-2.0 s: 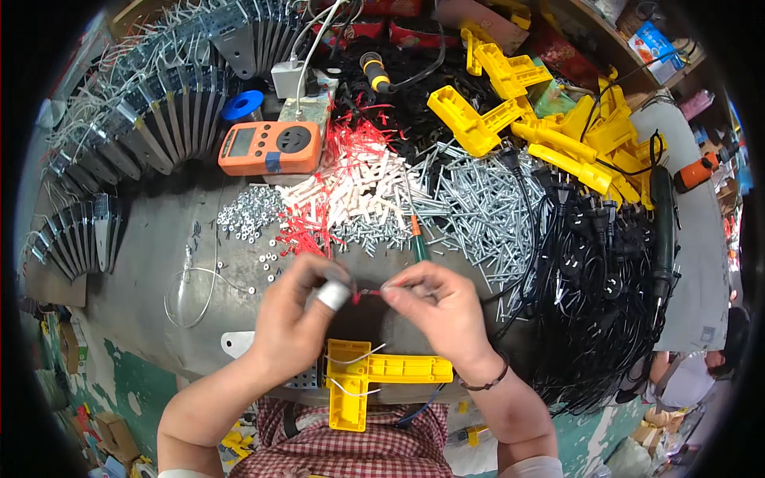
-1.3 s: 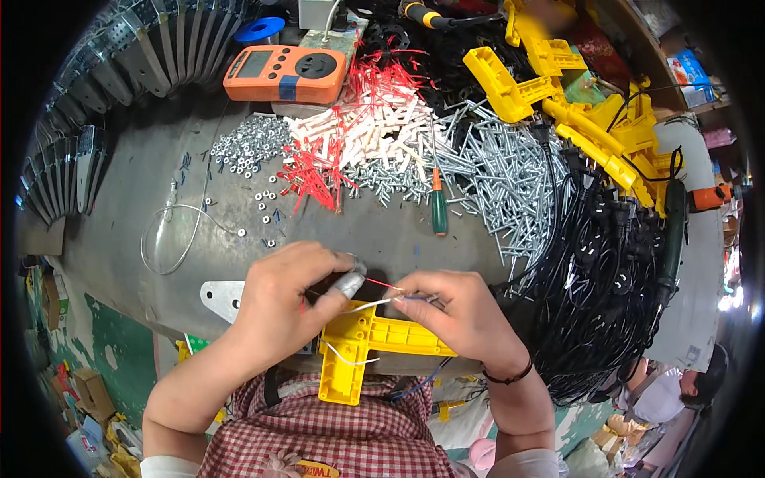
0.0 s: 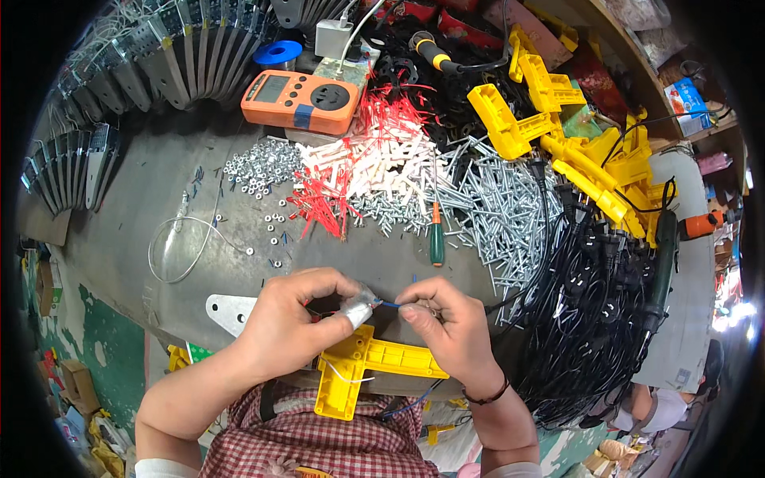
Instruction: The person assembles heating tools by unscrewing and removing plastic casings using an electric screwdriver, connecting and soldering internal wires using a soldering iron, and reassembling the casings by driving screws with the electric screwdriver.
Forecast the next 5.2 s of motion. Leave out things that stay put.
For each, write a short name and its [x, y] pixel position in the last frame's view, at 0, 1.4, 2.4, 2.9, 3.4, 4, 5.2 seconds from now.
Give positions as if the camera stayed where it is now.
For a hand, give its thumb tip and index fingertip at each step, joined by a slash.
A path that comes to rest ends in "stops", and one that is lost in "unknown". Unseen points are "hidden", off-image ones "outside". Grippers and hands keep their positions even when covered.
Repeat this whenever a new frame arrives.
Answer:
black power cord: [496, 306] [485, 314] [485, 313] [478, 302] [476, 305] [474, 298] [478, 323]
thin red wire: [316, 317] [332, 350] [319, 328] [304, 296] [303, 280] hidden [340, 307]
left hand: [354, 317]/[357, 300] [354, 322]/[359, 297] [350, 327]/[348, 271] [347, 317]/[327, 250] [347, 311]/[333, 246] [344, 315]/[331, 255] [337, 355]/[353, 324]
right hand: [401, 310]/[403, 299] [378, 306]/[372, 308] [372, 317]/[377, 312] [376, 314]/[372, 298] [371, 320]/[373, 303] [372, 319]/[368, 297] [379, 370]/[383, 354]

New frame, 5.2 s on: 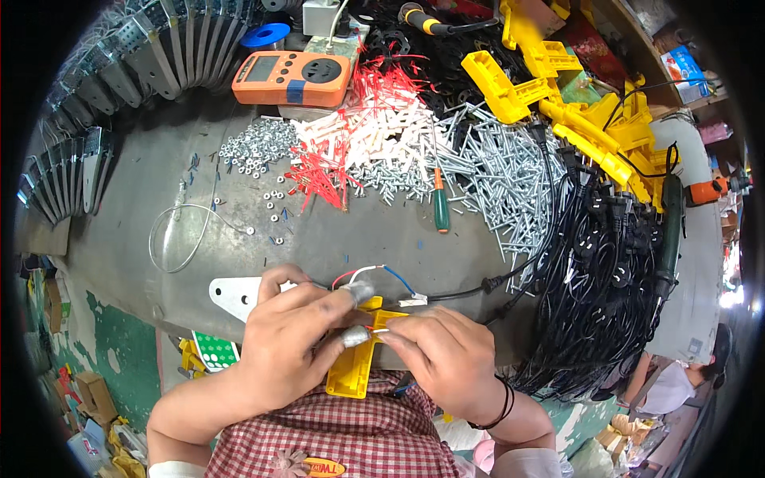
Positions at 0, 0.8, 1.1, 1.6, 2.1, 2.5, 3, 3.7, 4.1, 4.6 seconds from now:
heating tool with yellow casing and metal blade: [353, 335] [351, 330] [351, 337] [353, 337] [358, 333] [361, 320] [365, 308] [354, 317] stops
black and yellow soldering iron: [422, 22] [422, 22] [422, 22] [422, 22] [422, 22] [422, 22] [422, 22] [523, 53] [472, 92] [471, 93]
loop of solder wire: [180, 235] [180, 235] [180, 235] [180, 235] [180, 235] [180, 235] [165, 232] [339, 239] [359, 239] [363, 238]
black power cord: [488, 286] [488, 282] [488, 281] [481, 282] [497, 285] [502, 273] [510, 273] [478, 283] stops
thin red wire: [343, 276] [345, 268] [346, 266] [333, 260] [336, 258] [338, 257] stops
left hand: [344, 329]/[358, 293] [337, 319]/[350, 281] [350, 319]/[360, 295] [358, 314]/[352, 282] [353, 315]/[351, 244] [361, 292]/[348, 242] [224, 242]/[230, 221] [312, 248]/[324, 205] [317, 245]/[336, 189] [329, 248]/[343, 189]
right hand: [388, 342]/[391, 325] [386, 311]/[383, 293] [380, 316]/[383, 300] [378, 310]/[383, 302] [396, 302]/[385, 288] [386, 288]/[389, 277] [401, 274]/[401, 264] [511, 48]/[510, 46] [477, 59]/[460, 86] [474, 65]/[457, 86]

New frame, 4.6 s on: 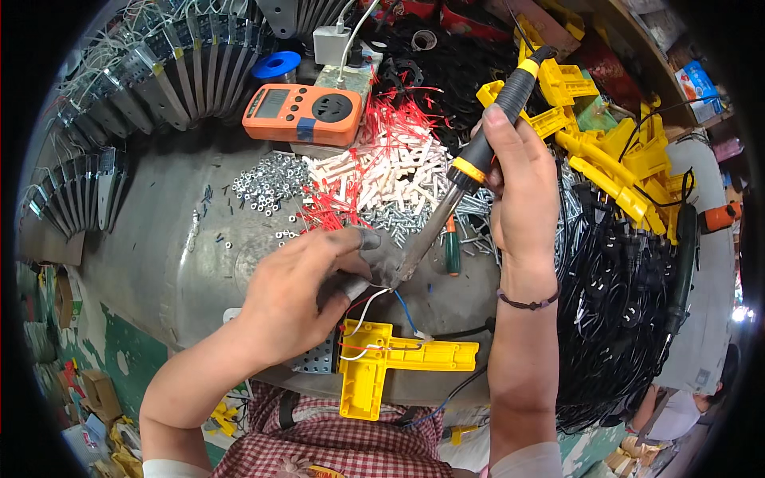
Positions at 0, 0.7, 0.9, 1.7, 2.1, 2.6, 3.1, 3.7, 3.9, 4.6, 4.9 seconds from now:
heating tool with yellow casing and metal blade: [365, 354] [365, 354] [365, 354] [365, 354] [365, 354] [363, 354] [327, 345] [322, 355] [324, 357] [330, 356] [330, 354]
black and yellow soldering iron: [483, 146] [482, 145] [487, 150] [441, 168] [444, 170] [534, 78] [434, 59] stops
loop of solder wire: [373, 284] [356, 294] [297, 263] [292, 259] [297, 252] [197, 266] stops
black power cord: [484, 327] [484, 327] [484, 327] [484, 327] [484, 327] [484, 327] [429, 336] [502, 326] [496, 323] [482, 319] [497, 318]
left hand: [340, 291]/[353, 239] [331, 299]/[336, 247] [330, 325]/[325, 277] [343, 333]/[339, 282] [344, 332]/[340, 284] [314, 371]/[312, 306] [289, 374]/[296, 289] [326, 310]/[321, 264] [336, 320]/[341, 301] [335, 324]/[342, 307] [352, 349]/[343, 327]
right hand: [487, 110]/[470, 130] [497, 108]/[475, 129] [500, 106]/[473, 130] [442, 123]/[426, 150] [445, 131]/[430, 154] [518, 81]/[521, 73] [430, 341]/[427, 324] [370, 318]/[371, 299] [379, 313]/[382, 300] [372, 320]/[372, 304] [395, 341]/[393, 323]

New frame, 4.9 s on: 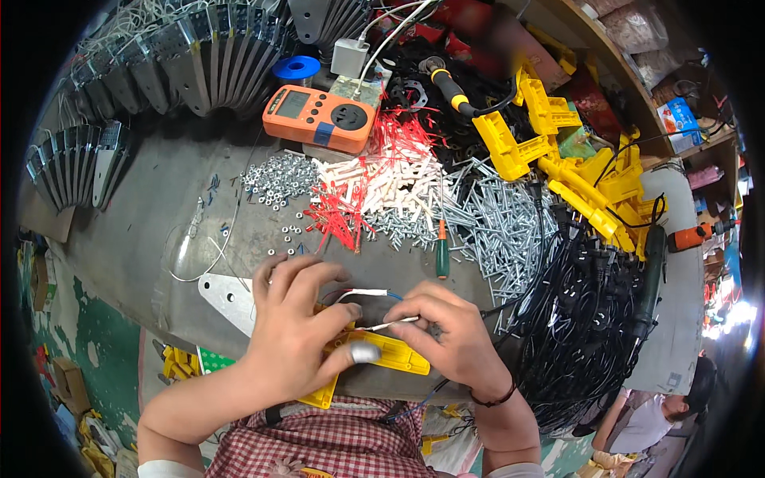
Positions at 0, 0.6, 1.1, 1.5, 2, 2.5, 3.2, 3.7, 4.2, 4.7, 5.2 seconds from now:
heating tool with yellow casing and metal blade: [329, 347] [332, 343] [329, 340] [326, 338] [326, 334] [334, 337] [342, 331] [323, 326] [333, 297] [332, 301] [333, 306]
green and orange screwdriver: [441, 251] [441, 251] [441, 251] [441, 251] [474, 301] [466, 374] [481, 222] [480, 166] [465, 173] stops
black power cord: [488, 312] [477, 316] [471, 314] [480, 331] [480, 331] [480, 331] [480, 331] [480, 331] [453, 325] [449, 311] [466, 318]
left hand: [355, 340]/[349, 318] [343, 350]/[329, 337] [335, 353]/[340, 337] [327, 362]/[330, 355] [335, 353]/[348, 331] [330, 388]/[344, 357] [432, 409]/[427, 381] [368, 378]/[388, 352] [360, 342]/[385, 301] [338, 354]/[357, 323] [336, 371]/[339, 347]
right hand: [395, 333]/[393, 316] [384, 329]/[386, 318] [370, 342]/[372, 333] [402, 295]/[404, 283] [451, 296]/[464, 276] [499, 363]/[449, 397] [339, 372]/[334, 360] [485, 264]/[504, 222] [430, 338]/[445, 315] [431, 331]/[434, 303] [377, 323]/[377, 310]

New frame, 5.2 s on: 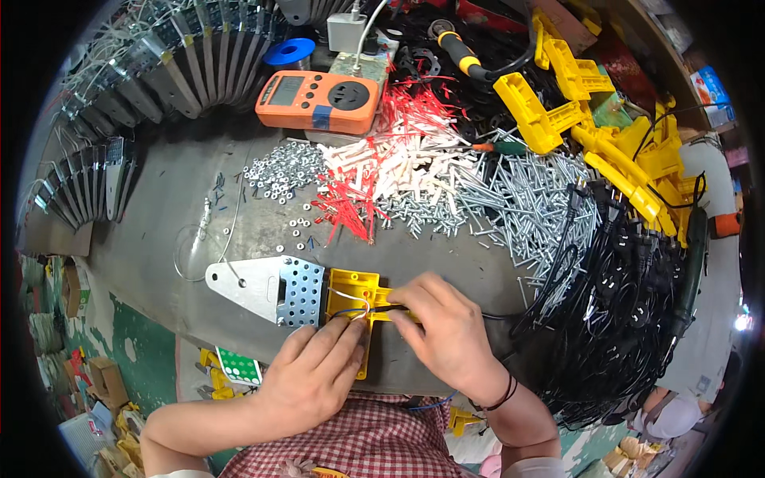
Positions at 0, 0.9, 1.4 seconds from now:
yellow T-shaped casing half: [538, 117] [537, 123] [537, 332]
black power cord: [490, 317] [455, 310] [455, 310]
right hand: [396, 317]/[395, 304] [572, 140]/[561, 111] [479, 329]/[481, 283]

